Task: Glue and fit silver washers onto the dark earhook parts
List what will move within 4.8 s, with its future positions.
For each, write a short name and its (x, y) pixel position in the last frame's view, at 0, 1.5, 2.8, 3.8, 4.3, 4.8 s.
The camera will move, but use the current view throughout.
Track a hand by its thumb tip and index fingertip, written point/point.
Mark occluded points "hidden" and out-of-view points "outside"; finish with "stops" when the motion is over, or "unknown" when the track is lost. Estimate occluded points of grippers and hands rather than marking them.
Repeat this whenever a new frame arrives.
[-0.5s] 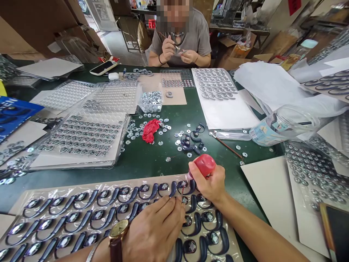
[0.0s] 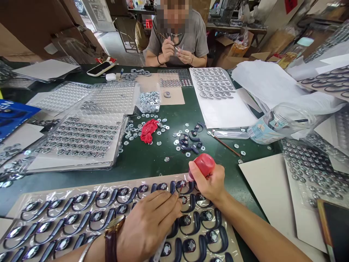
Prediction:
red glue bottle: (203, 165) outside outside outside outside outside
metal tweezers: (176, 200) outside outside outside outside outside
left hand: (179, 217)/(186, 208) outside outside outside outside outside
right hand: (191, 166)/(195, 178) outside outside outside outside outside/(243, 254)

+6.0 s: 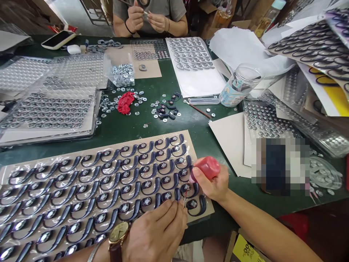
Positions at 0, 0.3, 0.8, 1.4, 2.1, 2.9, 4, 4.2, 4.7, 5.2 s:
red glue bottle: (206, 168) (207, 168) (209, 167) (208, 157) (200, 155) (200, 153) (203, 153) (201, 155) (201, 139) (195, 143)
metal tweezers: (184, 200) (185, 199) (183, 200) (157, 228) (181, 180) (181, 180) (180, 181) (160, 208) (155, 208) (176, 168)
left hand: (182, 233)/(190, 216) (181, 232)/(190, 215) (180, 227)/(189, 213) (173, 211)/(187, 207) (177, 211)/(187, 197) (177, 210)/(187, 197) (177, 200)/(186, 190) (174, 192)/(187, 185) (169, 190)/(183, 182) (170, 191)/(181, 179)
right hand: (194, 171)/(193, 168) (194, 169)/(194, 172) (197, 169)/(197, 176) (197, 162)/(198, 167) (188, 158)/(188, 157) (188, 156)/(188, 155) (191, 153)/(191, 160) (189, 156)/(190, 163) (188, 142)/(191, 147) (184, 144)/(185, 145)

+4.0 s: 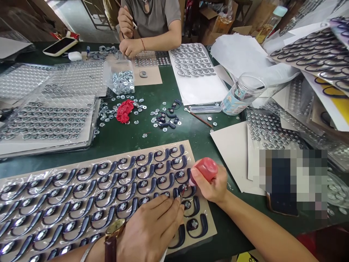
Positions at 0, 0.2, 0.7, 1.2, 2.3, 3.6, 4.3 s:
red glue bottle: (205, 170) (203, 172) (203, 155) (196, 158) (196, 154) (198, 143) (190, 143)
metal tweezers: (181, 201) (159, 237) (153, 237) (176, 185) (177, 184) (149, 210) (172, 169)
left hand: (178, 226)/(187, 212) (174, 217)/(189, 208) (169, 214)/(184, 203) (170, 214)/(182, 198) (172, 213)/(183, 197) (166, 193)/(178, 188) (170, 197)/(178, 181)
right hand: (193, 170)/(192, 177) (191, 173)/(191, 180) (189, 159)/(192, 163) (185, 159)/(186, 159) (185, 154)/(185, 160) (189, 145)/(189, 152) (179, 144)/(180, 148)

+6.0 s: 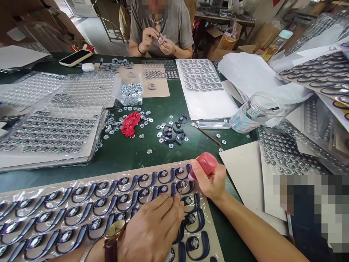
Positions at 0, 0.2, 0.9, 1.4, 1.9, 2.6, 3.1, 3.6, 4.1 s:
red glue bottle: (205, 164) (205, 164) (203, 170) (205, 165) (204, 153) (197, 154) (197, 154) (196, 152) (201, 151)
metal tweezers: (180, 196) (165, 245) (154, 223) (155, 234) (151, 242) (178, 181) (178, 179) (178, 180) (176, 183)
left hand: (177, 225)/(187, 210) (178, 219)/(185, 208) (167, 205)/(182, 201) (168, 210)/(184, 204) (170, 211)/(182, 201) (177, 213)/(184, 193) (176, 212)/(184, 193) (175, 209)/(184, 192) (174, 200)/(183, 191)
right hand: (194, 163)/(194, 175) (193, 163)/(194, 176) (190, 169)/(191, 177) (194, 164)/(194, 169) (193, 155)/(193, 161) (186, 153)/(186, 159) (186, 153)/(186, 161) (185, 152)/(187, 159) (190, 150)/(194, 162)

